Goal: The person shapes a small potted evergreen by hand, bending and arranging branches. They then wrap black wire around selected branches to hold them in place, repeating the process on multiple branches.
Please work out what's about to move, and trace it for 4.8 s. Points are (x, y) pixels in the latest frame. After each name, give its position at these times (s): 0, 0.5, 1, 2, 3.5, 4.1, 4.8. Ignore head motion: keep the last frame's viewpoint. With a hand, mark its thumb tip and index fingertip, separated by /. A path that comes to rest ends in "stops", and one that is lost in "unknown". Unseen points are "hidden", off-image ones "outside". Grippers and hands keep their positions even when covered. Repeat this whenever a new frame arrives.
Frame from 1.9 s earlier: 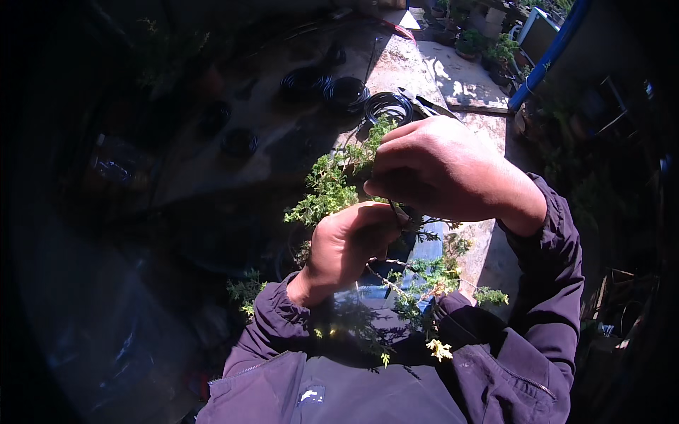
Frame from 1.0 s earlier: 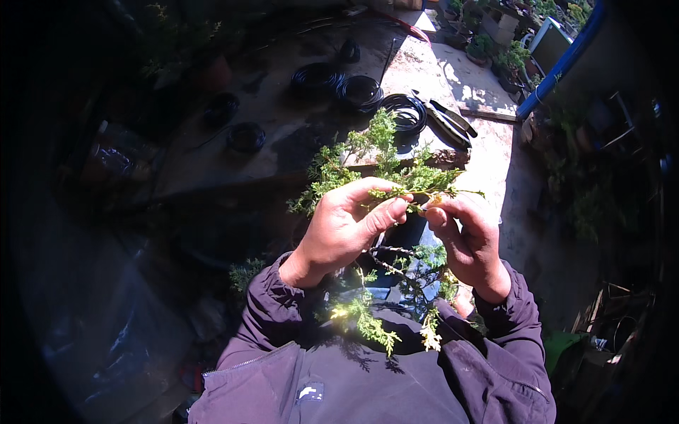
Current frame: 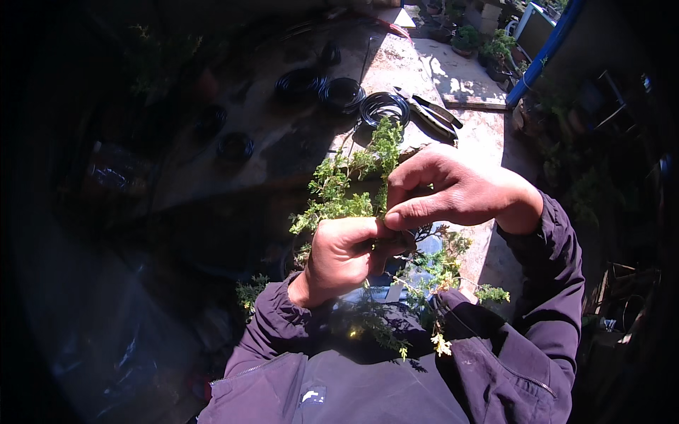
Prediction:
small potted evergreen bonsai: (373, 246) (370, 237) (370, 232) (371, 233) (279, 244) (282, 247) (324, 222)
length of black wire: hidden hidden hidden hidden (374, 296) (251, 296) hidden
left hand: (399, 250)/(402, 239) (383, 235)/(385, 234) (371, 217)/(373, 206) (368, 220)/(376, 197) (180, 219)/(184, 199) (206, 234)/(203, 206) (289, 275)/(287, 255)
right hand: (399, 223)/(401, 224) (396, 209)/(371, 194) (396, 229)/(376, 227) (388, 230)/(388, 211) (446, 237)/(465, 208) (324, 260)/(315, 225) (350, 216)/(347, 220)

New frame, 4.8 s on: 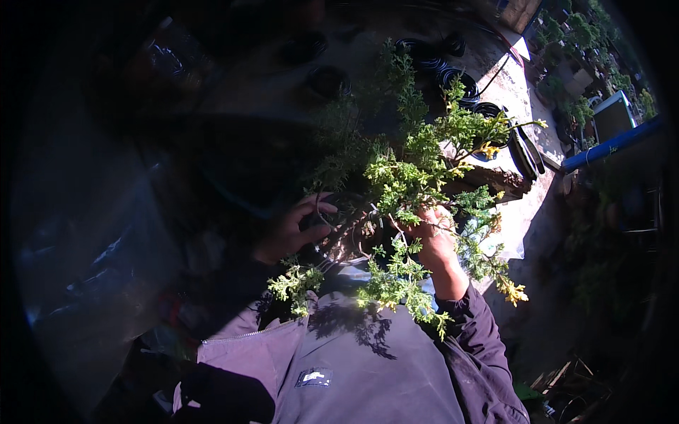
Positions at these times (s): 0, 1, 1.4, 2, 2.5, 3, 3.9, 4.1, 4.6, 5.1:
small potted evergreen bonsai: (387, 196) (389, 58) (393, 48) (411, 49) (426, 65) (420, 77) (413, 62) (422, 65) stops
length of black wire: hidden hidden hidden hidden hidden (500, 80) (498, 81) (515, 79) (513, 162) (525, 227)
left hand: (328, 233)/(331, 212) (307, 97)/(320, 79) (328, 67)/(340, 60) (390, 76)/(380, 19) (408, 88)/(419, 45) (413, 110)/(426, 58) (405, 99)/(395, 44) (416, 106)/(412, 58) (426, 103)/(410, 56) (424, 110)/(407, 64)
right hand: (417, 202)/(409, 204) (518, 112)/(500, 71) (449, 68)/(440, 58) (428, 145)/(430, 103) (454, 156)/(448, 128) (472, 157)/(465, 127) (540, 90)/(534, 62) (559, 78)/(563, 68) (565, 212)/(579, 202) (442, 160)/(451, 119)

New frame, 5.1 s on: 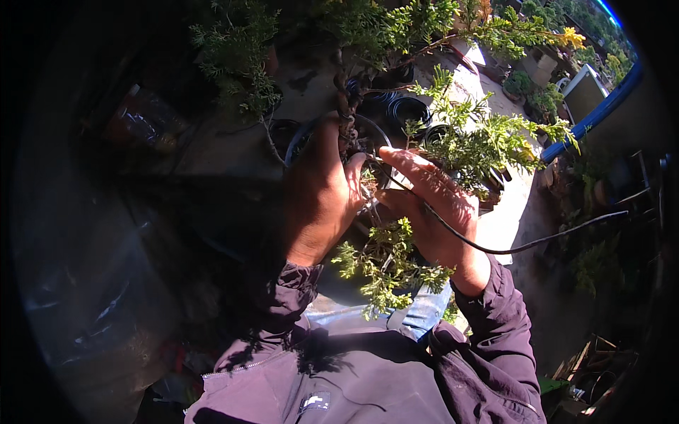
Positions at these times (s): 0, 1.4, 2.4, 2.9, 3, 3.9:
length of black wire: (483, 248) (482, 212) (438, 65) (485, 109) (472, 177) (460, 208)
left hand: (366, 155)/(341, 114) (370, 169)/(367, 148) (374, 155)/(381, 134) (376, 152)/(378, 137) (373, 152)/(375, 140) (371, 156)/(375, 138)
right hand: (390, 199)/(390, 160) (408, 195)/(397, 170) (430, 186)/(413, 160) (417, 169)/(426, 113) (401, 185)/(397, 144) (414, 190)/(400, 177)

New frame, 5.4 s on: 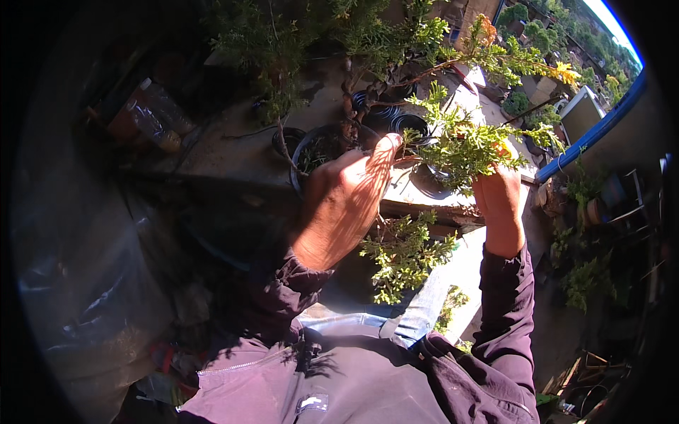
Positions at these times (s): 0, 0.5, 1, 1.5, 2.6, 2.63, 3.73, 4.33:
length of black wire: (509, 120) (467, 72) (441, 237) (462, 226) (495, 193) (500, 195) (459, 204) (439, 145)
left hand: (389, 172)/(396, 149) (399, 162)/(387, 164) (388, 151)/(390, 146) (390, 154)/(395, 150) (396, 163)/(395, 146) (396, 163)/(394, 148) (397, 155)/(401, 143) (408, 164)/(404, 153)
right hand: (477, 146)/(468, 133) (459, 96)/(442, 103) (447, 241)/(440, 232) (401, 197)/(412, 161) (431, 181)/(430, 170) (434, 178)/(432, 168) (443, 198)/(435, 183) (454, 163)/(445, 154)

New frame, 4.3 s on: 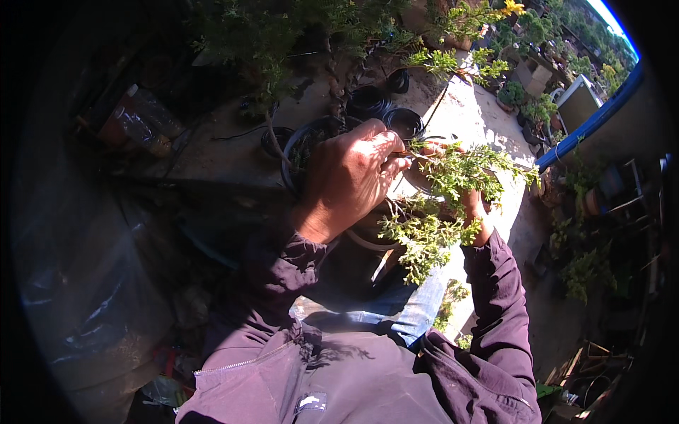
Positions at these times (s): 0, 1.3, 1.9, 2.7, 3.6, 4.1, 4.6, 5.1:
length of black wire: (433, 139) (487, 138) (456, 230) (421, 202) (489, 153) (490, 154) (487, 177) (431, 198)
left hand: (399, 162)/(395, 150) (401, 170)/(407, 159) (401, 167)/(403, 154) (404, 165)/(421, 153) (420, 181)/(427, 164) (428, 183)/(425, 172) (430, 175)/(426, 167) (427, 172)/(425, 162)
right hand: (449, 158)/(439, 148) (470, 146)/(458, 126) (437, 227)/(436, 216) (442, 254)/(428, 235) (496, 162)/(478, 142) (499, 155)/(477, 142) (497, 190)/(480, 168) (446, 253)/(434, 247)

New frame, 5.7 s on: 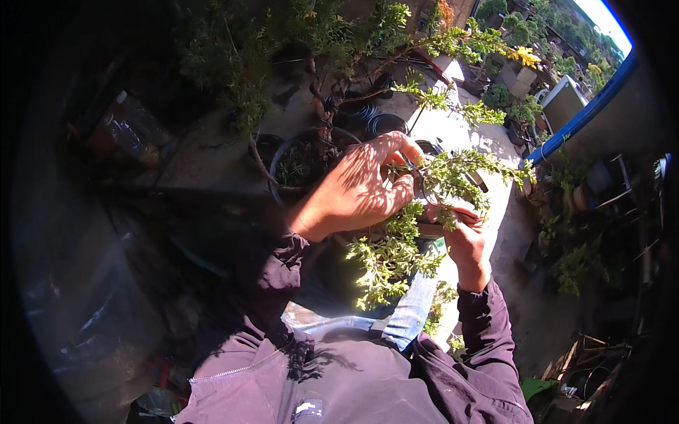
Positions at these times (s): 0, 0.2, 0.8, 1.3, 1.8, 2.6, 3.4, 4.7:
small potted evergreen bonsai: (334, 125) (334, 124) (332, 131) (301, 167) (234, 268) (254, 283) (260, 289) (261, 281)
length of black wire: (426, 196) hidden hidden hidden hidden hidden (340, 254) hidden
left hand: (412, 184)/(416, 160) (420, 175)/(417, 161) (420, 193)/(432, 166) (396, 211)/(401, 185) (280, 278)/(295, 264) (325, 296)/(328, 277) (327, 292)/(326, 275) (325, 283)/(324, 270)
right hand: (447, 214)/(439, 205) (434, 223)/(427, 210) (426, 202)/(422, 193) (417, 218)/(415, 206) (332, 263)/(323, 252) (362, 271)/(346, 254) (355, 247)/(347, 237) (353, 281)/(343, 261)

